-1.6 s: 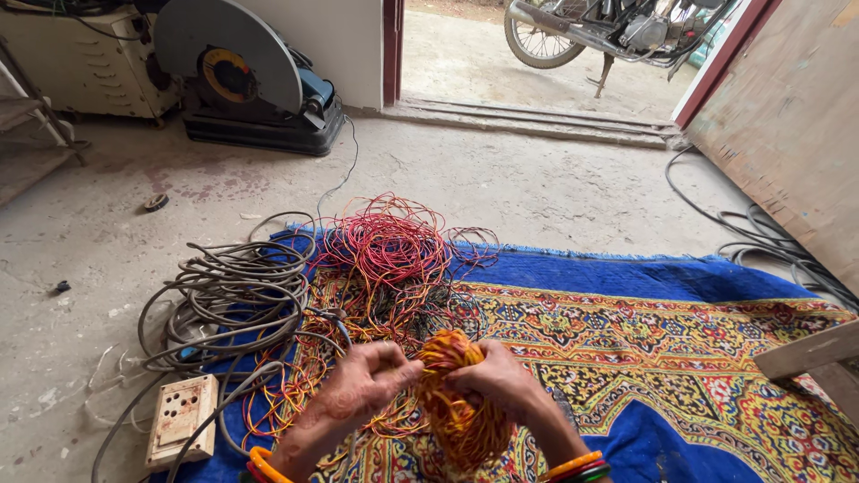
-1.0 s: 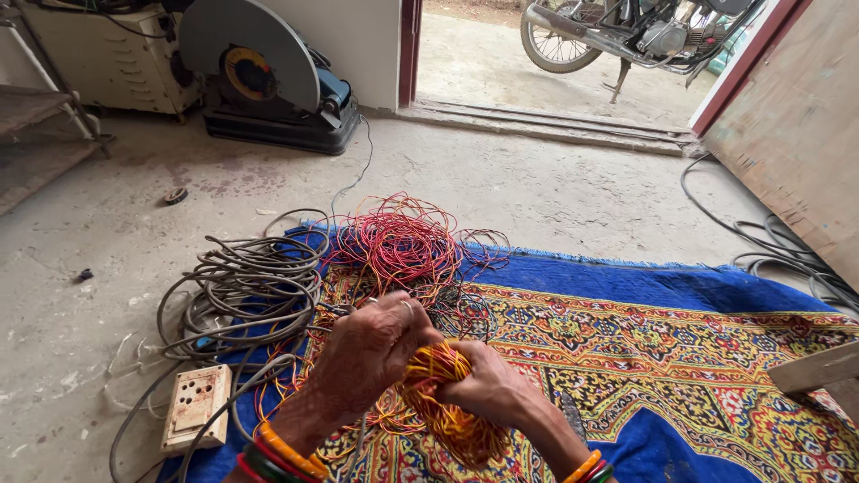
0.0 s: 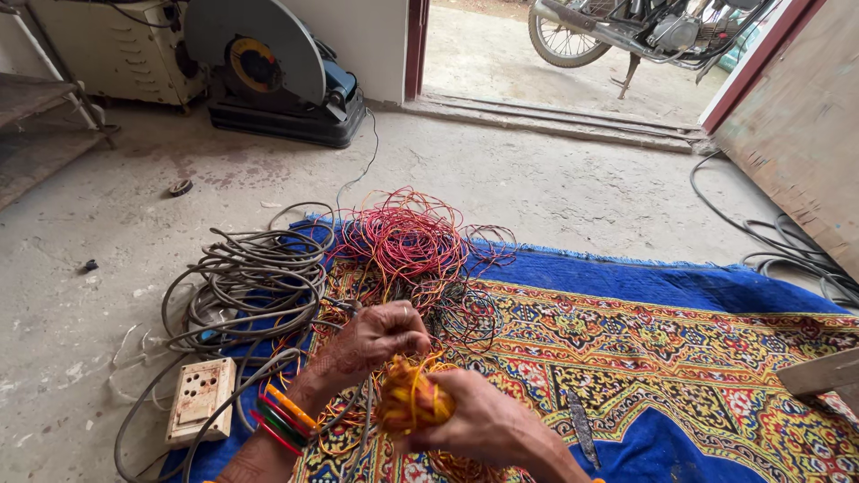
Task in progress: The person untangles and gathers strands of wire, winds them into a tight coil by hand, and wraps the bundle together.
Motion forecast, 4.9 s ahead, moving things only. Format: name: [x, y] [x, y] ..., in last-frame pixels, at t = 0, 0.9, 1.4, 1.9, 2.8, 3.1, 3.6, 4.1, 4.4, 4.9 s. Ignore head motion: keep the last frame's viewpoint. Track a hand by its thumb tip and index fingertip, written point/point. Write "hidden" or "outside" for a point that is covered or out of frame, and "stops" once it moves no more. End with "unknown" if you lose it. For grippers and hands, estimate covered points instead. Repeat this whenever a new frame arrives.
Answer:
orange and yellow wire coil: [427, 411] [400, 424] [436, 408] [462, 392] [461, 399] [457, 409] [438, 415] [433, 416] [438, 416] [467, 395]
left hand: [433, 343]/[424, 346] [411, 369]/[411, 386] [422, 338]/[416, 337] [470, 382]/[462, 366] [430, 333]/[417, 341] [434, 324]/[439, 332] [431, 315]/[433, 330] [432, 345]/[437, 356] [431, 341]/[433, 350] [466, 376]/[453, 344]
right hand: [411, 441]/[416, 414] [374, 434]/[401, 380] [418, 388]/[430, 380] [472, 331]/[482, 353] [467, 347]/[480, 364] [459, 369]/[465, 371] [436, 406]/[433, 366] [417, 412]/[416, 362] [422, 409]/[425, 379] [490, 332]/[483, 348]

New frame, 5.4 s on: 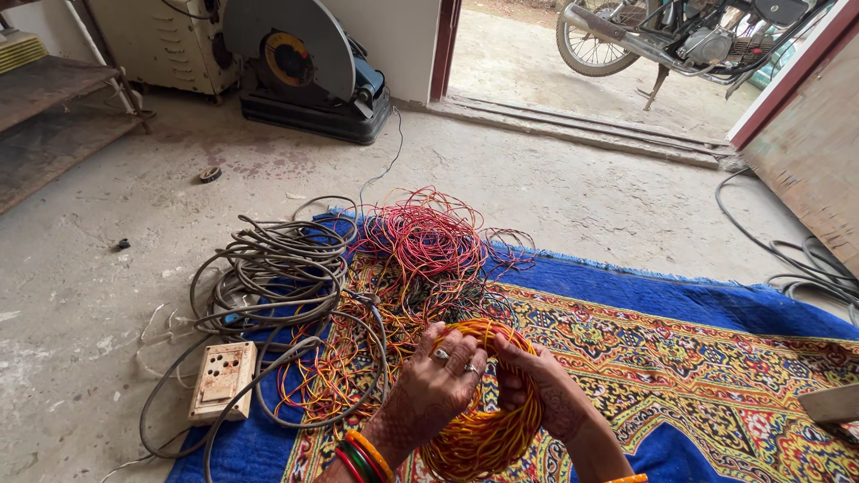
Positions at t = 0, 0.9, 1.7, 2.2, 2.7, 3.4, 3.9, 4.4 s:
orange and yellow wire coil: [481, 400] [477, 418] [476, 411] [460, 396] [477, 384] [479, 386] [480, 385] [468, 391]
left hand: [470, 373]/[478, 348] [456, 378]/[473, 356] [476, 343]/[471, 343] [422, 318]/[439, 323] [463, 357]/[424, 309] [452, 360]/[455, 354] [451, 388]/[453, 326] [448, 375]/[446, 359]
right hand: [502, 336]/[508, 363] [494, 342]/[489, 379] [506, 352]/[484, 350] [491, 375]/[477, 342] [518, 353]/[501, 337] [532, 358]/[502, 340] [544, 357]/[516, 340] [535, 366]/[506, 348]

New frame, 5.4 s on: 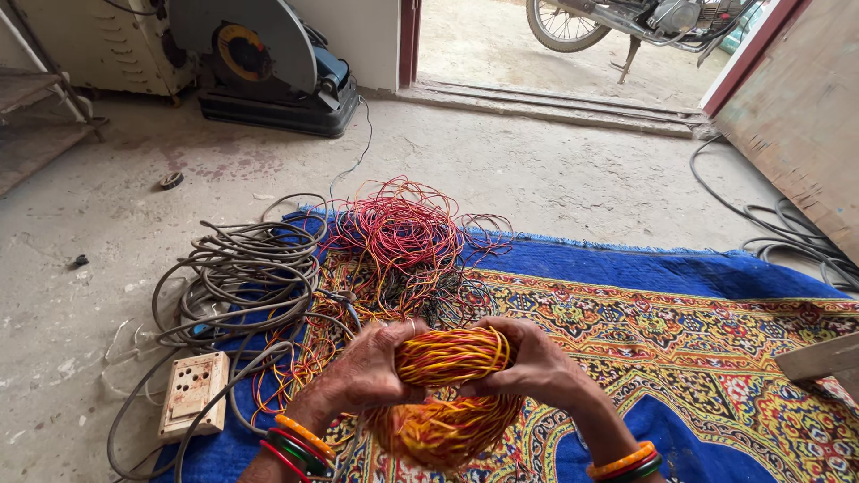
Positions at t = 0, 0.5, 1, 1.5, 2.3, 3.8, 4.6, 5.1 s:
orange and yellow wire coil: [447, 393] [454, 405] [429, 367] [425, 357] [391, 352] [421, 368] [422, 382] [445, 399]
left hand: [431, 405]/[443, 344] [461, 417]/[477, 346] [435, 366]/[432, 329] [434, 342]/[421, 307] [394, 322]/[382, 297] [413, 324]/[395, 308] [433, 356]/[412, 321] [428, 381]/[422, 327]
right hand: [469, 396]/[457, 350] [462, 398]/[452, 351] [454, 337]/[455, 326] [482, 313]/[469, 321] [555, 280]/[548, 296] [448, 343]/[435, 340] [484, 295]/[480, 300] [456, 310]/[452, 324]

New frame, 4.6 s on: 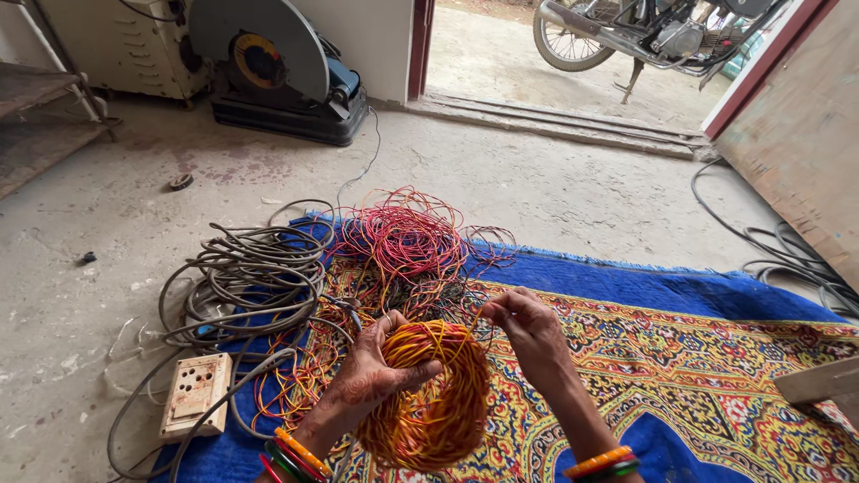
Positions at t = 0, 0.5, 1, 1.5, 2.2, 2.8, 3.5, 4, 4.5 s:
orange and yellow wire coil: [424, 394] [447, 413] [450, 416] [437, 405] [439, 393] [434, 402] [447, 362] [467, 342] [457, 358]
left hand: [436, 369]/[416, 333] [431, 394]/[426, 339] [460, 393]/[462, 334] [430, 368]/[404, 344] [414, 343]/[416, 359] [405, 322]/[411, 364] [461, 368]/[431, 318] [472, 334]/[444, 301] [456, 334]/[437, 304]
right hand: [489, 309]/[484, 314] [460, 324]/[455, 337] [462, 328]/[457, 341] [449, 374]/[442, 374] [411, 384]/[406, 369] [417, 379]/[412, 371] [464, 349]/[453, 331] [483, 322]/[476, 311] [464, 336]/[460, 336]

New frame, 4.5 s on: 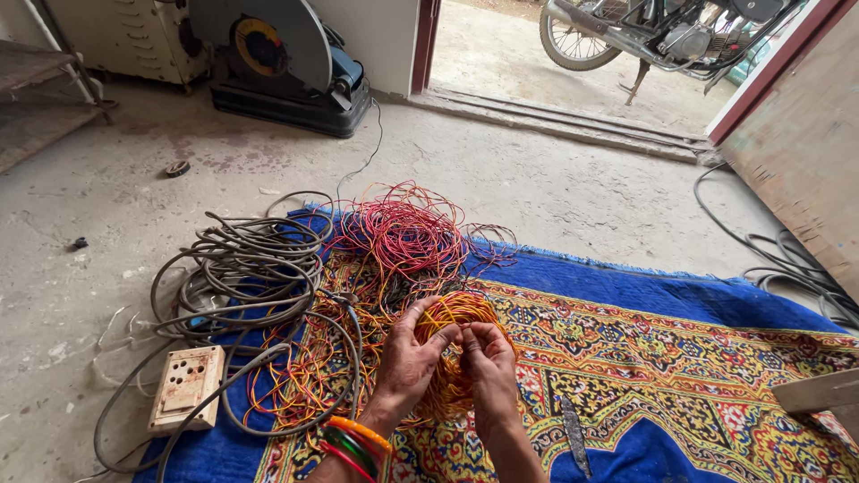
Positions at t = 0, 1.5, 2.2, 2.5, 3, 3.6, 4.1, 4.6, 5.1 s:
orange and yellow wire coil: [460, 352] [435, 354] [440, 359] [454, 361] [449, 360] [442, 358] [437, 356] stops
left hand: [460, 327]/[441, 296] [436, 316]/[432, 294] [431, 324]/[428, 301] [428, 324]/[428, 304] [428, 324]/[426, 301] [423, 321]/[425, 298] [427, 322]/[427, 296] [435, 331]/[434, 299] [443, 343]/[438, 302]
right hand: [468, 330]/[463, 329] [453, 324]/[475, 310] [449, 336]/[459, 320] [454, 335]/[456, 325] [456, 330]/[454, 313] [463, 326]/[457, 315] [465, 326]/[459, 318] [467, 330]/[457, 322] [464, 333]/[473, 312]

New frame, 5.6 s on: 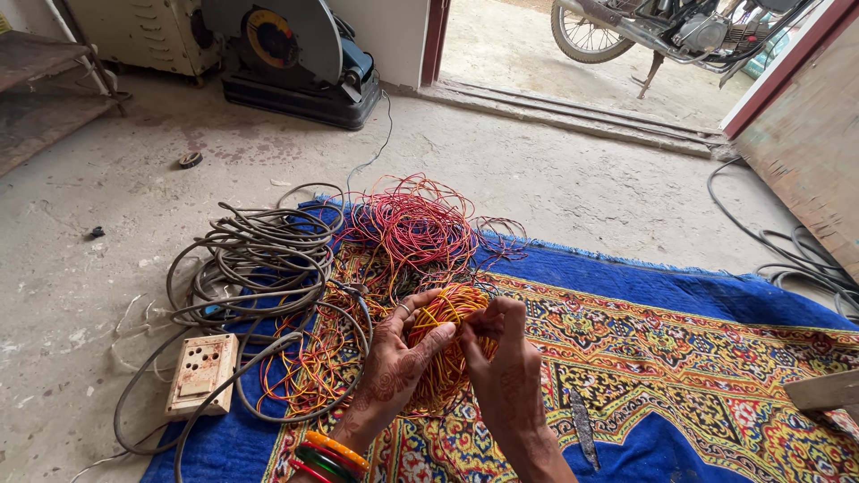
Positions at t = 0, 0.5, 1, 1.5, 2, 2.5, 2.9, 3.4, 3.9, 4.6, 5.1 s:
orange and yellow wire coil: [447, 347] [438, 351] [442, 347] [445, 339] [451, 344] [446, 348] [444, 344] [448, 335] [452, 327] [468, 344] [467, 356]
left hand: [449, 329]/[445, 294] [438, 324]/[433, 303] [443, 332]/[427, 302] [457, 343]/[439, 297] [451, 341]/[439, 304] [443, 323]/[432, 298] [448, 319]/[427, 294] [441, 322]/[422, 291] [452, 345]/[430, 288] [444, 329]/[433, 291] [461, 347]/[460, 301]
right hand: [465, 328]/[490, 309] [452, 345]/[469, 330] [457, 337]/[488, 326] [461, 328]/[495, 314] [466, 329]/[486, 318] [459, 333]/[480, 319] [456, 336]/[478, 318] [461, 330]/[446, 324] [466, 325]/[457, 315] [480, 319]/[476, 319] [470, 354]/[495, 278]

